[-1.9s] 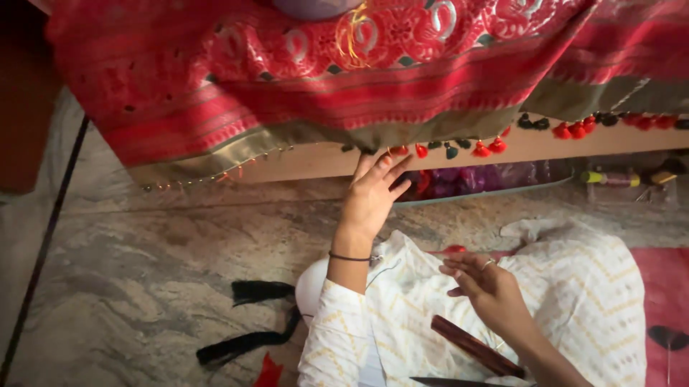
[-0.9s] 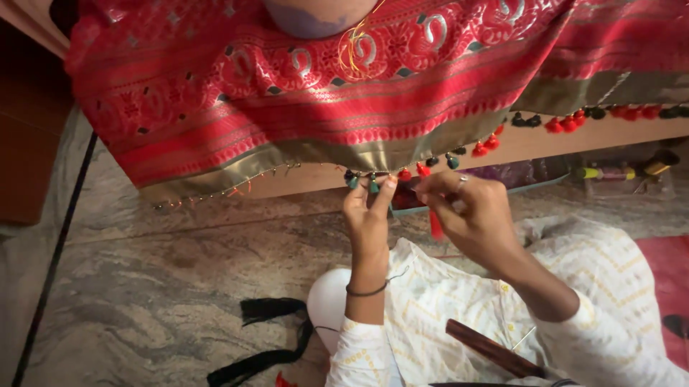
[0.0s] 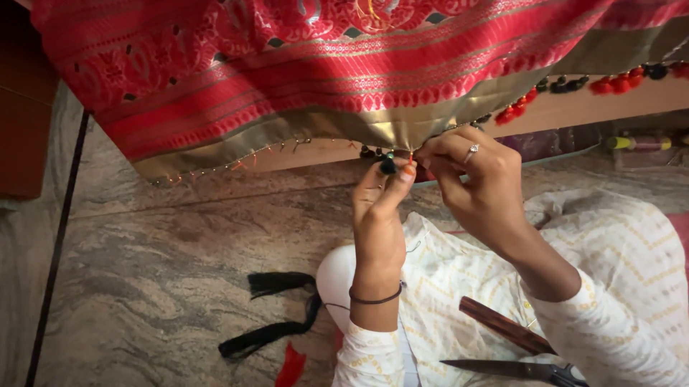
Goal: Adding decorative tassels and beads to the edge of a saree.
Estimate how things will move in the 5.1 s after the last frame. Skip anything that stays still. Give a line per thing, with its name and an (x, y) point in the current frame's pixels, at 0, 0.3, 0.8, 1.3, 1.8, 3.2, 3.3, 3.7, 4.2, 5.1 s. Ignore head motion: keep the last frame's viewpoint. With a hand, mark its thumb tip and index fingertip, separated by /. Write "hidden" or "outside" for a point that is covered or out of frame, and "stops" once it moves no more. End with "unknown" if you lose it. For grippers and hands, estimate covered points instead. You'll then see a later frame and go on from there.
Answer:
red thread tassel: (433, 178) (431, 183) (407, 175) (433, 200) (431, 196) (420, 191) (418, 196) (422, 175) stops
brown comb: (506, 327) (506, 327) (506, 327) (506, 327) (506, 327) (506, 327) (506, 327) (506, 327) (505, 339) (536, 209)
red saree with gold border: (371, 59) (369, 66) (376, 55) (397, 55) (403, 46) (375, 69) (375, 69) (373, 56) (362, 55) (360, 57)
left hand: (405, 172)/(408, 166) (405, 175)/(408, 167) (410, 171)/(404, 158) (419, 170)/(433, 166) (419, 166)/(434, 148) (414, 186)/(402, 184) (410, 191)/(404, 179) (416, 159)/(429, 165) stops
right hand: (434, 158)/(425, 153) (429, 158)/(425, 154) (415, 167)/(416, 153) (446, 168)/(432, 152) (442, 148)/(431, 139) (431, 170)/(419, 168) (411, 175)/(400, 180) (420, 191)/(411, 190) (510, 346)/(509, 335) (518, 208)/(505, 184)

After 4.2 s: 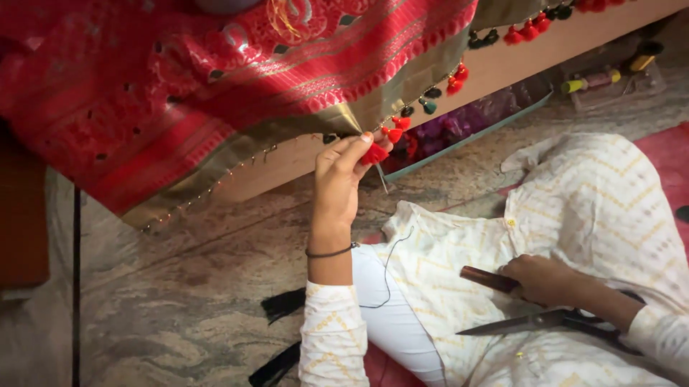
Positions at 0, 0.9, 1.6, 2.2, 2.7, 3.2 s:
brown comb: (504, 285) (463, 146) (471, 167) (444, 313) stops
left hand: (364, 140)/(376, 140) (367, 137)/(381, 137) (373, 141)/(390, 143) (379, 165)/(382, 160) (370, 150)/(381, 142) (370, 151)/(377, 149)
right hand: (512, 291)/(509, 281) (469, 156)/(453, 139) (447, 162)/(432, 162) (377, 149)/(369, 146) (381, 163)/(371, 166) (385, 97)/(375, 90)

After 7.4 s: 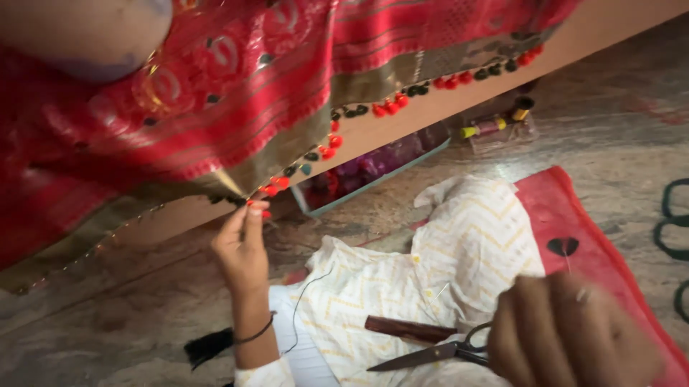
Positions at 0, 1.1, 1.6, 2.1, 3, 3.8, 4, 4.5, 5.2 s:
red thread tassel: (258, 209) (252, 208) (254, 201) (224, 219) (238, 214) (223, 215) stops
red saree with gold border: (210, 118) (172, 124) (179, 119) (162, 121) (169, 124) (160, 127) (165, 125) (159, 125) (159, 128)
left hand: (253, 207)/(261, 204) (246, 203)/(257, 200) (248, 202)/(265, 200) (226, 220)/(221, 215) (235, 217)/(247, 210) (230, 221)/(234, 215) (233, 221)/(243, 217) (228, 221)/(239, 216) (226, 219)/(236, 213)
right hand: outside (288, 326)/(287, 312) (248, 198)/(246, 192) (206, 209)/(203, 199) (251, 215)/(240, 206) (232, 211)/(221, 203) (248, 219)/(239, 207) (263, 212)/(250, 204) (243, 213)/(233, 205)

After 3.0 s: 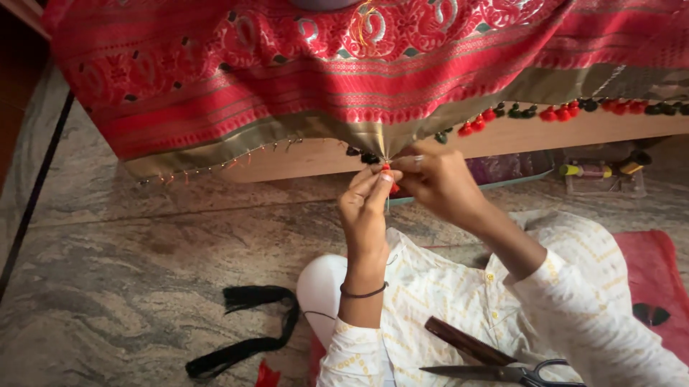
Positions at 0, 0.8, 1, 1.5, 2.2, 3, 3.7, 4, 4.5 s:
right hand: (401, 180)/(395, 168) (402, 168)/(396, 157) (399, 182)/(396, 169) (423, 179)/(416, 168) (403, 175)/(397, 164) (421, 177)/(418, 167) (405, 165)/(400, 164) (401, 169)/(395, 162) (391, 171)/(391, 150)

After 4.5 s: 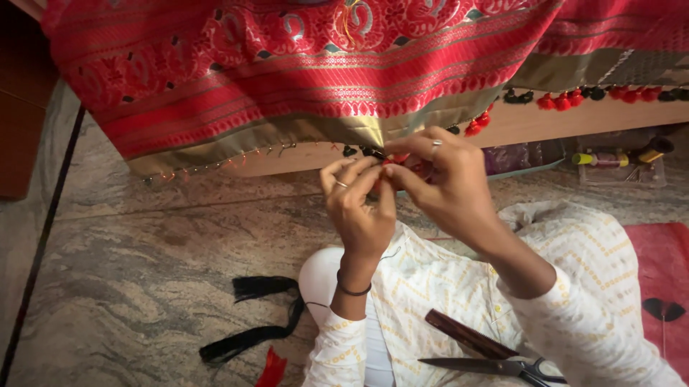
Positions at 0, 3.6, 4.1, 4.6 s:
red thread tassel: (389, 162) (400, 175) (436, 189) (401, 180)
red saree with gold border: (355, 67) (404, 61) (428, 83) (396, 75)
left hand: (385, 174)/(385, 167) (402, 176)/(402, 173) (433, 191)/(433, 186) (401, 184)/(402, 179)

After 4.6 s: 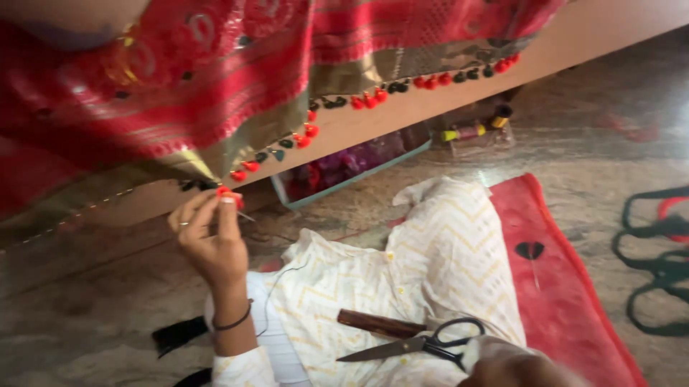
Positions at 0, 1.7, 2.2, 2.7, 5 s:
red thread tassel: (228, 196) (211, 186) (219, 189) (228, 189) (211, 190)
red saree with gold border: (183, 97) (129, 101) (141, 95) (150, 101) (136, 102)
left hand: (228, 199)/(230, 194) (208, 190)/(216, 184) (211, 189)/(227, 188) (222, 190)/(236, 190) (209, 196)/(223, 200)

